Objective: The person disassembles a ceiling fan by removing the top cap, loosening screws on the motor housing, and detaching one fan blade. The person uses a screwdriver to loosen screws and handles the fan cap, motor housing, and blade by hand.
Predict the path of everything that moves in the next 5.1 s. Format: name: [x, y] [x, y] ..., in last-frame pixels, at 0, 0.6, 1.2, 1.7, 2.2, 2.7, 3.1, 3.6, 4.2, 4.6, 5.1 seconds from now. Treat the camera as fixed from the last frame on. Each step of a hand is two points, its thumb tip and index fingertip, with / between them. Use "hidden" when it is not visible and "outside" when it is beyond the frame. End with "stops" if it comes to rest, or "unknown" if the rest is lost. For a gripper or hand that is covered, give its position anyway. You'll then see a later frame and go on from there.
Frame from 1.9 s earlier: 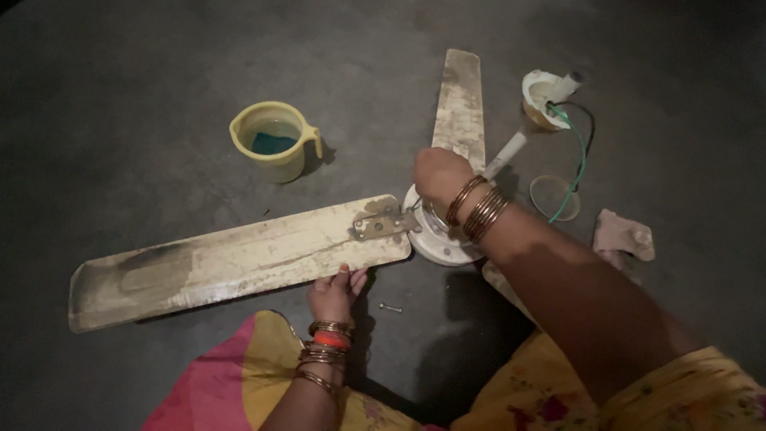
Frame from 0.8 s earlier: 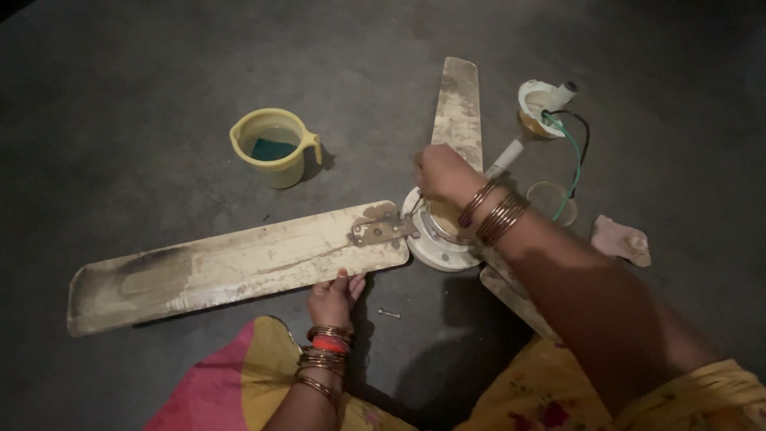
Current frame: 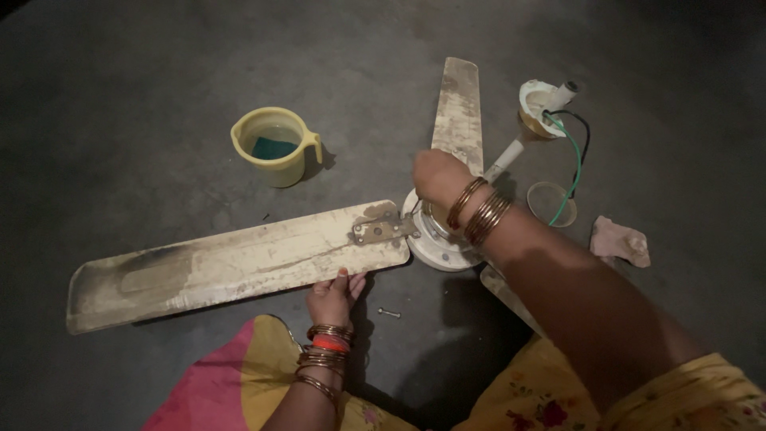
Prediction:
right hand: [424, 183]/[426, 181] [423, 180]/[425, 180] [420, 190]/[428, 186] [426, 193]/[429, 185] [431, 192]/[432, 186] [427, 191]/[430, 188] [429, 206]/[431, 190] [429, 202]/[433, 197] [440, 204]/[441, 200] [430, 198]/[434, 194] [439, 198]/[440, 193]

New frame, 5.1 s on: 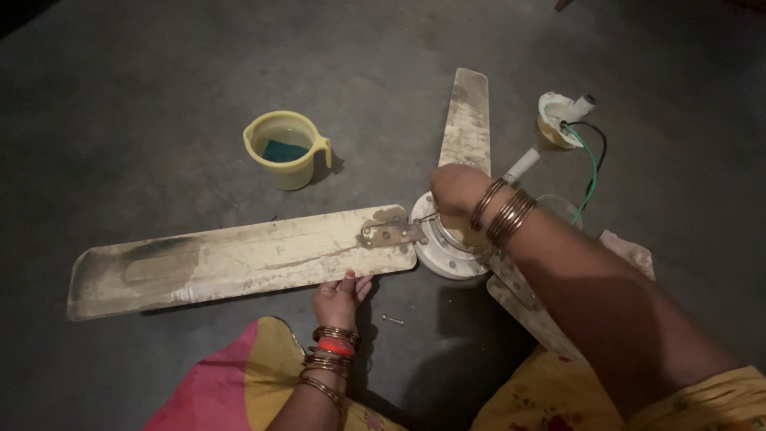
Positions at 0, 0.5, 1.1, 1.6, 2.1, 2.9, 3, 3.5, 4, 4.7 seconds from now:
cream fan blade with metal bracket: [243, 260] [238, 258] [236, 256] [229, 251] [227, 247] [224, 246] [224, 246] [230, 247] [240, 244] [108, 301]
screwdriver: [434, 213] [430, 205] [416, 214] [411, 205] [410, 209] [413, 208] [413, 206] [413, 205] [419, 197] [347, 199]
left hand: [349, 271]/[353, 274] [348, 271]/[351, 273] [347, 270]/[351, 274] [348, 268]/[355, 270] [349, 266]/[353, 272] [349, 266]/[354, 270] [349, 266]/[353, 272] [349, 267]/[353, 272] [347, 267]/[352, 271] [227, 259]/[225, 250]
right hand: [448, 205]/[449, 199] [439, 203]/[444, 194] [421, 218]/[426, 215] [424, 223]/[426, 220] [420, 220]/[426, 218] [419, 220]/[427, 216] [421, 220]/[425, 217] [421, 222]/[424, 216] [420, 211]/[423, 208] [339, 210]/[340, 215]

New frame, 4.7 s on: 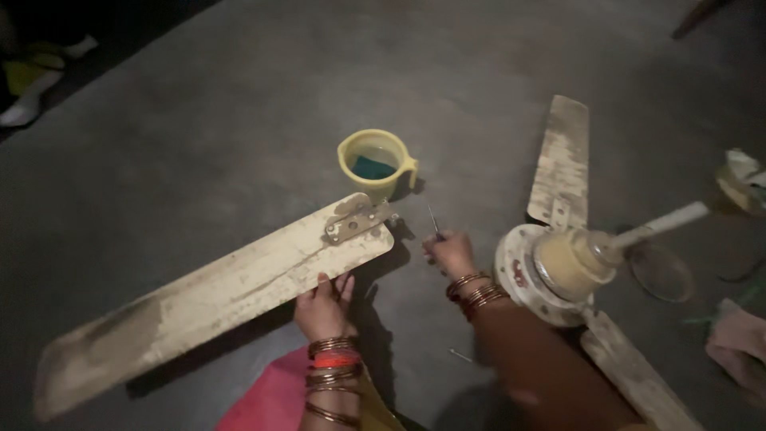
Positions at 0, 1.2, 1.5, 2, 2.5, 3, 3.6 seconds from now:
cream fan blade with metal bracket: [221, 299] [271, 279] [254, 290] [251, 311] stops
screwdriver: [437, 230] [507, 291] [588, 330] [585, 324] [577, 324] [565, 328] [564, 329]
left hand: [321, 275]/[319, 265] [343, 282]/[343, 274] [334, 282]/[337, 276] [348, 303]/[339, 310] [372, 255]/[353, 246] [410, 237]/[415, 233] [360, 227]/[359, 220]
right hand: [427, 240]/[427, 245] [489, 290]/[493, 295] [579, 335]/[582, 326] [580, 332]/[583, 328] [569, 329]/[569, 328] [553, 328]/[553, 320] [550, 331]/[554, 323]

